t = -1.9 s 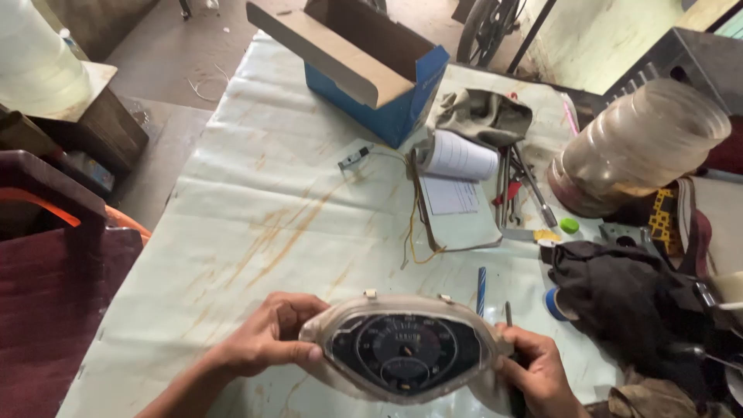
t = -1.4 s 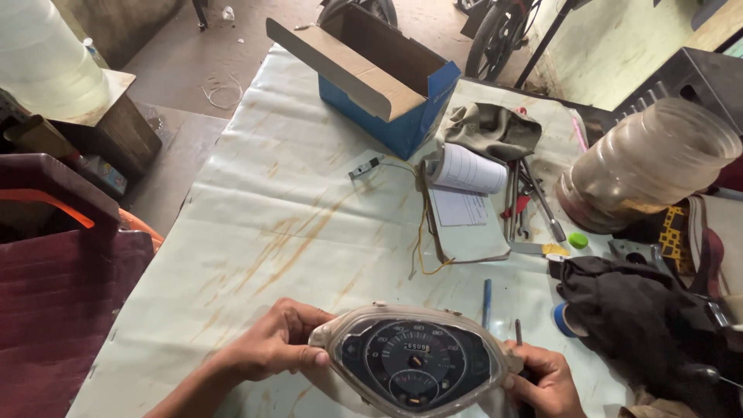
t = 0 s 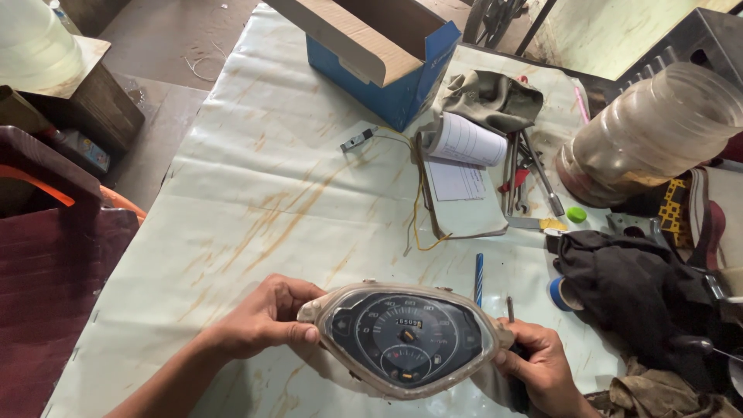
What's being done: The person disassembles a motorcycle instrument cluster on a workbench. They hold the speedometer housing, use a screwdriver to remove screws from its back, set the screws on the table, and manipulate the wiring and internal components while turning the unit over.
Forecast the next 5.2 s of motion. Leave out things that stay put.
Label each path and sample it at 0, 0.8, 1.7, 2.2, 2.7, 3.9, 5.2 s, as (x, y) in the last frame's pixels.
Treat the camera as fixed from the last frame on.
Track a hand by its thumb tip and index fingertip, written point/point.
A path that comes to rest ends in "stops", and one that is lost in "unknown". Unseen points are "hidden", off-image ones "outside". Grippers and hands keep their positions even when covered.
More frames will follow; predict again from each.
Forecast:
motorcycle instrument cluster: (405, 340) (419, 344) (405, 319) (360, 366) (370, 388) outside outside
green-handled screwdriver: (514, 360) hidden hidden hidden outside (500, 369) (465, 331)
left hand: (315, 337)/(339, 312) (326, 303)/(352, 301) (327, 285)/(322, 330) (337, 287)/(327, 301) (348, 342)/(343, 303) (308, 389)/(365, 360) (319, 330)/(362, 307)
right hand: (495, 355)/(490, 355) (500, 358)/(523, 332) (484, 345)/(481, 349) unknown

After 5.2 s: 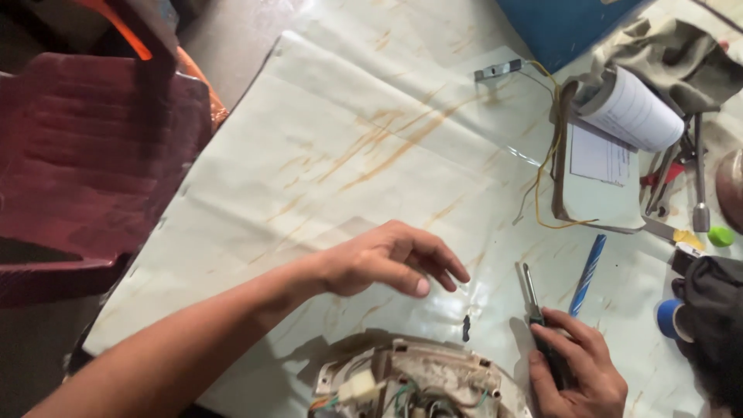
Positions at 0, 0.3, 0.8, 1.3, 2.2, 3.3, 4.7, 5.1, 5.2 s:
motorcycle instrument cluster: (412, 392) (412, 392) (411, 401) (412, 395) (413, 400) (421, 399) (459, 413) stops
green-handled screwdriver: (540, 327) (535, 328) (578, 342) outside outside outside hidden hidden hidden
left hand: (420, 292)/(462, 277) (431, 301)/(463, 277) (423, 352)/(451, 320) (428, 367)/(453, 326) (419, 373)/(442, 326) (414, 364)/(408, 344) (386, 368)/(427, 354) (395, 366)/(430, 355) (395, 368)/(430, 357)
right hand: (531, 352)/(537, 327) (536, 345)/(546, 323) (602, 352)/(632, 325) outside outside outside unknown

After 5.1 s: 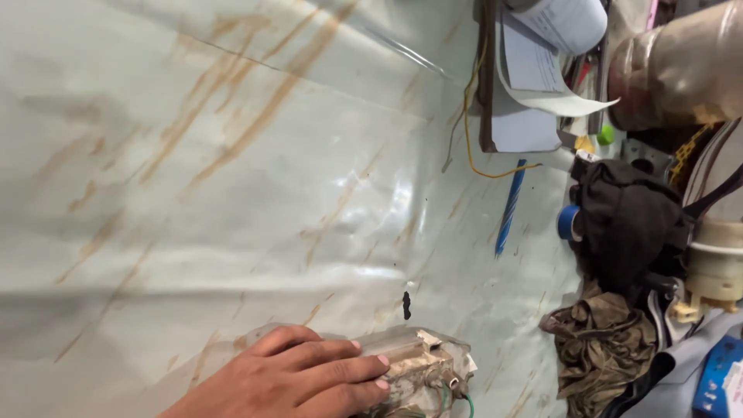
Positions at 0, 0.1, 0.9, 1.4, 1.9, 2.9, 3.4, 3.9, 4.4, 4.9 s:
motorcycle instrument cluster: (401, 381) (404, 383) outside outside outside (394, 412) outside outside (355, 295) (357, 271)
green-handled screwdriver: hidden hidden outside outside outside hidden hidden outside (501, 405) (438, 321)
left hand: (337, 416)/(378, 390) outside/(378, 394) outside/(378, 411) outside/(382, 413) outside outside/(358, 387) outside outside/(328, 389) (235, 360)/(298, 274) (245, 295)/(291, 265)

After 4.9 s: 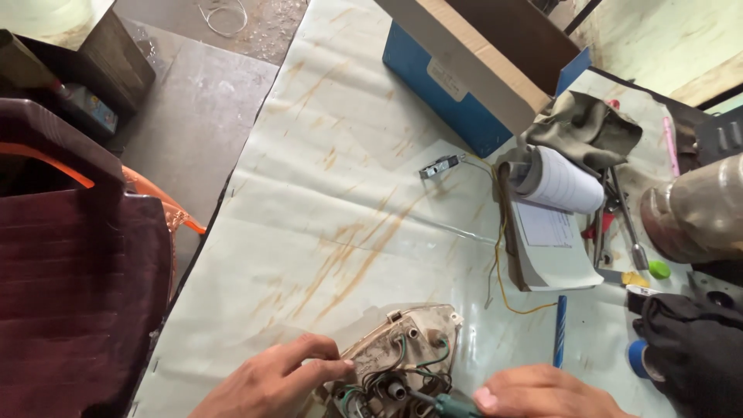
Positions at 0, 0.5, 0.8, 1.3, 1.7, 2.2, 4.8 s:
motorcycle instrument cluster: (392, 369) (388, 380) (386, 386) (386, 388) (388, 400) (381, 405) (388, 377)
green-handled screwdriver: (450, 405) outside outside outside outside outside hidden
left hand: (318, 388)/(346, 365) (317, 407)/(332, 395) outside/(335, 387) (314, 403)/(318, 379) (314, 407)/(316, 388) (306, 405)/(308, 392) (318, 394)/(308, 385)
right hand: outside/(496, 399) outside outside outside outside outside unknown

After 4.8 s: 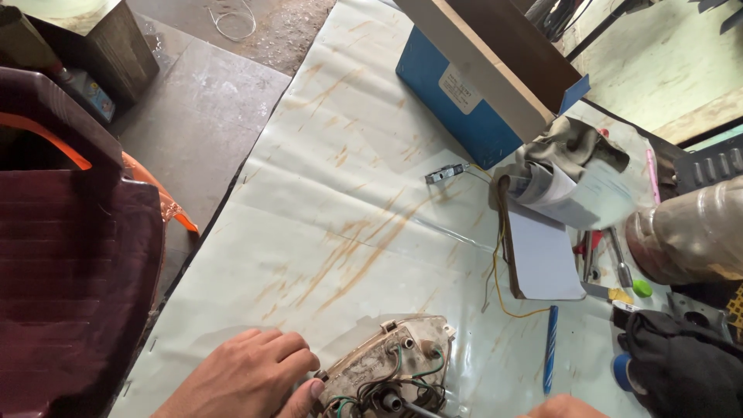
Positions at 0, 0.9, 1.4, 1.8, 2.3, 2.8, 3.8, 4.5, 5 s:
motorcycle instrument cluster: (385, 374) (393, 393) (394, 392) (394, 391) (391, 391) (388, 386) (393, 392) stops
green-handled screwdriver: hidden (488, 413) (413, 409) (412, 404) (420, 400) outside outside outside (432, 417)
left hand: (316, 387)/(304, 379) outside/(377, 398) outside/(372, 397) outside/(370, 400) outside/(372, 397) outside/(372, 396) outside/(373, 400) stops

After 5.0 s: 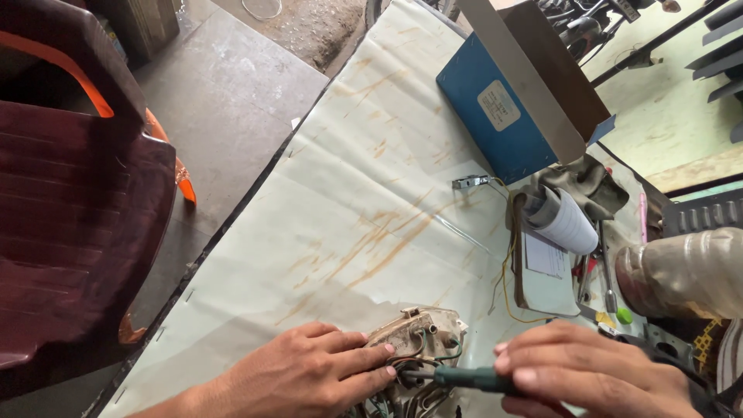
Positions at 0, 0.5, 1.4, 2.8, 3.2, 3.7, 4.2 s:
green-handled screwdriver: (464, 377) (461, 393) (451, 400) (461, 395) (456, 390) stops
right hand: (510, 396)/(517, 357) outside/(510, 386) outside outside/(517, 406) outside/(503, 405) (512, 413)/(507, 385) outside/(500, 394)

